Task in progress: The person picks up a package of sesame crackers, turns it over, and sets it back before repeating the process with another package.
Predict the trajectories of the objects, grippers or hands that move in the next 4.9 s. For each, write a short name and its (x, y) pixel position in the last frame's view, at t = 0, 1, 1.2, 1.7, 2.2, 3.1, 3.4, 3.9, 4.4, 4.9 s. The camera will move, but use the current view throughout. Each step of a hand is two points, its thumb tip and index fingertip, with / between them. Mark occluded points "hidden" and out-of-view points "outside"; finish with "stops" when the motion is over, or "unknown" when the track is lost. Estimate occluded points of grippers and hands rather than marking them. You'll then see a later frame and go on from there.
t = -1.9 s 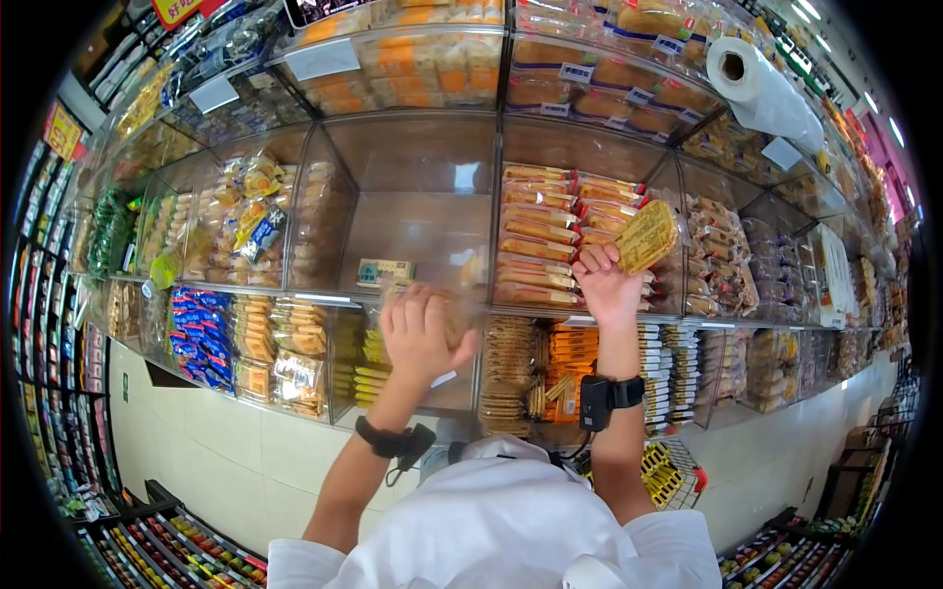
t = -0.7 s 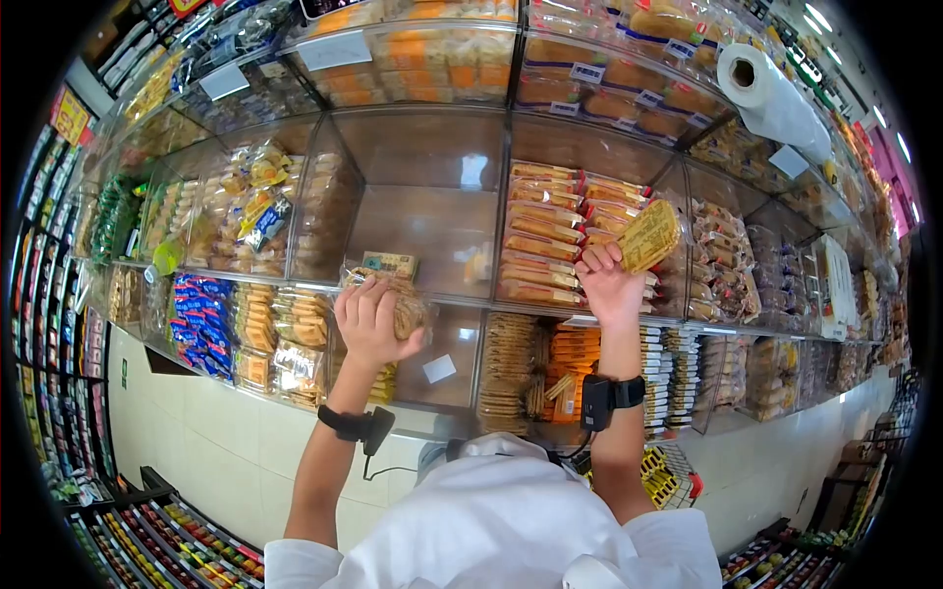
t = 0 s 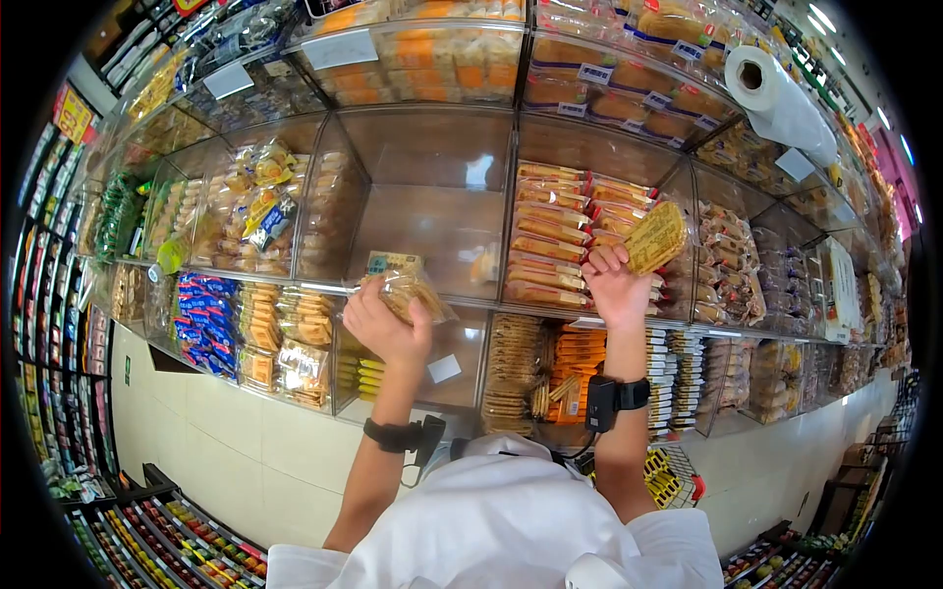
clear-wrapped cracker package: (408, 297) (422, 305) (427, 308) (431, 303) (432, 302) (432, 297) (433, 291) (437, 281) (446, 282) (462, 285)
left hand: (418, 295)/(380, 277) (470, 335)/(447, 295) (470, 328)/(443, 292) (458, 298)/(421, 278) (456, 298)/(416, 279) (462, 284)/(429, 272) (467, 278)/(437, 265) (471, 267)/(441, 259) (485, 268)/(455, 259) (510, 267)/(476, 260)

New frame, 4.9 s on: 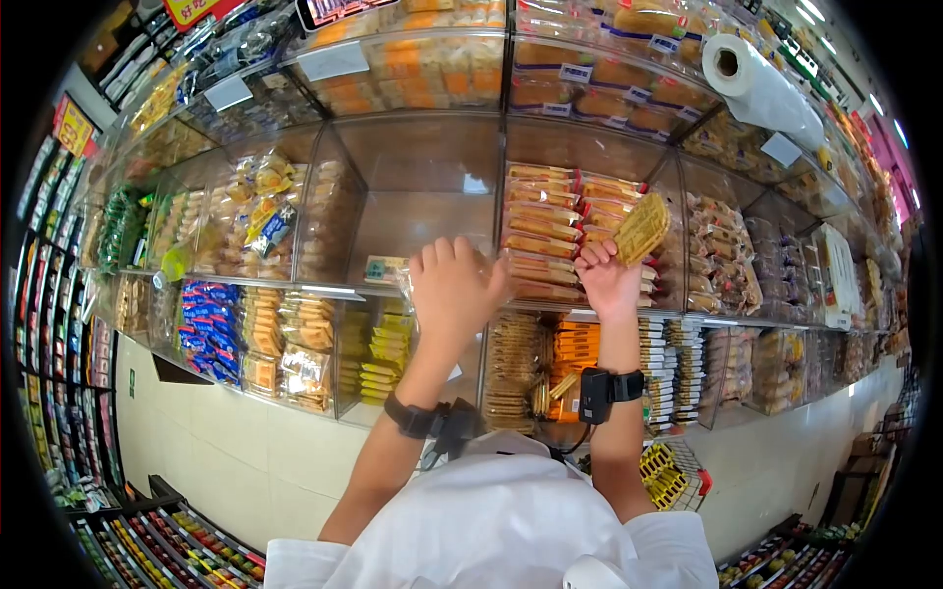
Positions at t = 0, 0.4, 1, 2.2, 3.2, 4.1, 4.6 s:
clear-wrapped cracker package: (454, 280) (459, 283) (465, 281) (493, 263) (481, 276) (466, 279) (491, 285)
left hand: (499, 260)/(467, 255) (498, 266)/(468, 262) (501, 270)/(469, 250) (538, 256)/(507, 238) (522, 256)/(493, 254) (500, 257)/(467, 255) (536, 270)/(505, 258)

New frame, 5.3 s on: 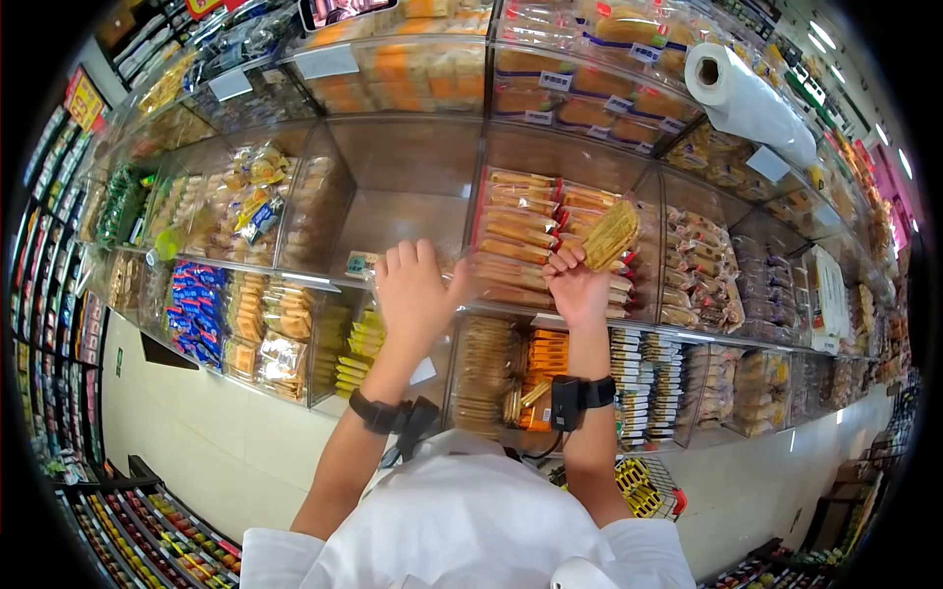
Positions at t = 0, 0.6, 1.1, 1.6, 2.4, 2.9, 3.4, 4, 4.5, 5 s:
clear-wrapped cracker package: (424, 283) (451, 278) (449, 282) (447, 277) (443, 272) (444, 268) (446, 267) (449, 263) (452, 261) (459, 270)
left hand: (458, 264)/(430, 254) (497, 267)/(467, 257) (494, 275)/(463, 258) (488, 268)/(458, 256) (488, 273)/(458, 252) (474, 260)/(454, 241) (479, 263)/(459, 240) (462, 245)/(448, 231) (470, 254)/(454, 234) (482, 263)/(465, 238)

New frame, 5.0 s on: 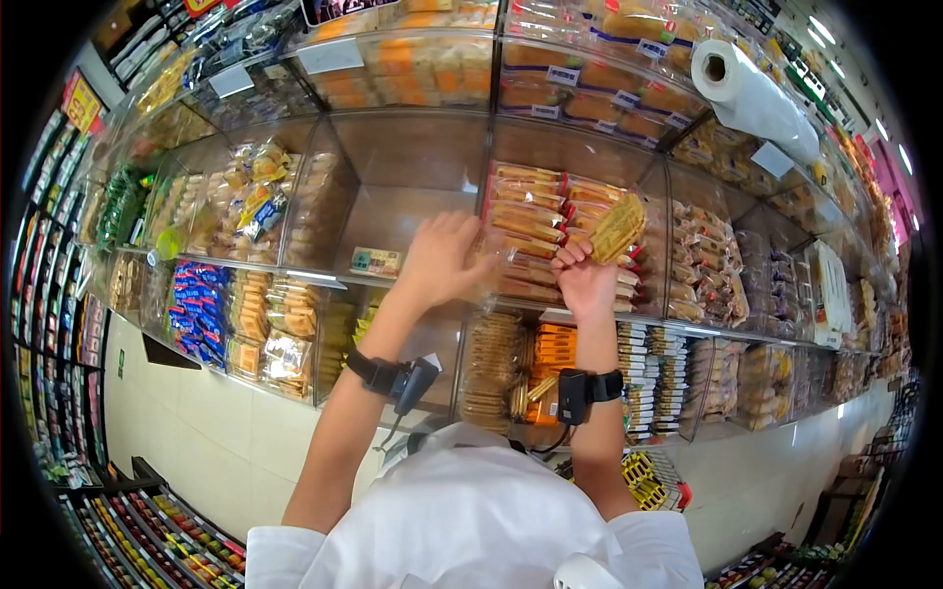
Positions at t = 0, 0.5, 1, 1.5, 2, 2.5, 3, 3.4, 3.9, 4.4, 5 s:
left hand: (492, 258)/(475, 233) (513, 267)/(491, 240) (521, 262)/(492, 244) (534, 250)/(505, 235) (543, 263)/(519, 239) (492, 268)/(465, 247) (483, 257)/(466, 233) (484, 251)/(468, 229) (487, 268)/(472, 238) (480, 268)/(469, 235) (498, 280)/(489, 243)

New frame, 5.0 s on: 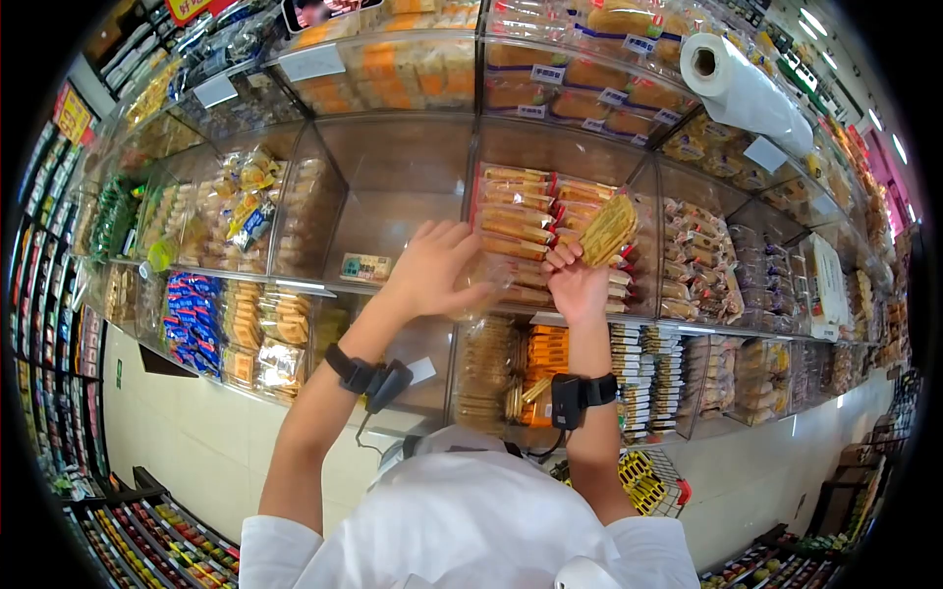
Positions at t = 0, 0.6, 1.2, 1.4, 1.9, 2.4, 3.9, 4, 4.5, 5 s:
left hand: (485, 287)/(475, 248) (497, 290)/(480, 253) (478, 271)/(463, 243) (474, 262)/(460, 235) (476, 263)/(461, 236) (472, 267)/(458, 239) (476, 265)/(458, 237) stops

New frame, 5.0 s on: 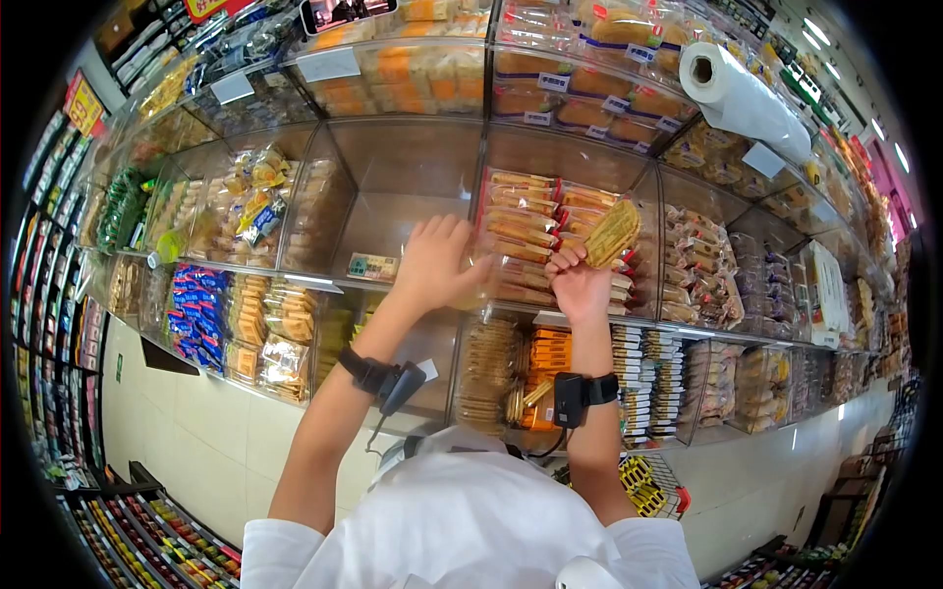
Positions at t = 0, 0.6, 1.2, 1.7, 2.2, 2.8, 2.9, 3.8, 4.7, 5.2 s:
yellow sesame cracker package: (611, 234) (613, 235) (609, 232) (611, 233) (610, 235) (606, 233) (606, 233) (607, 232) (595, 228) (563, 226)
right hand: (601, 242)/(583, 255) (599, 241)/(585, 256) (599, 239)/(582, 254) (594, 241)/(583, 253) (603, 244)/(585, 257) (602, 241)/(581, 254) (600, 242)/(581, 254) (601, 240)/(581, 254) (605, 239)/(578, 237) (593, 234)/(579, 229)

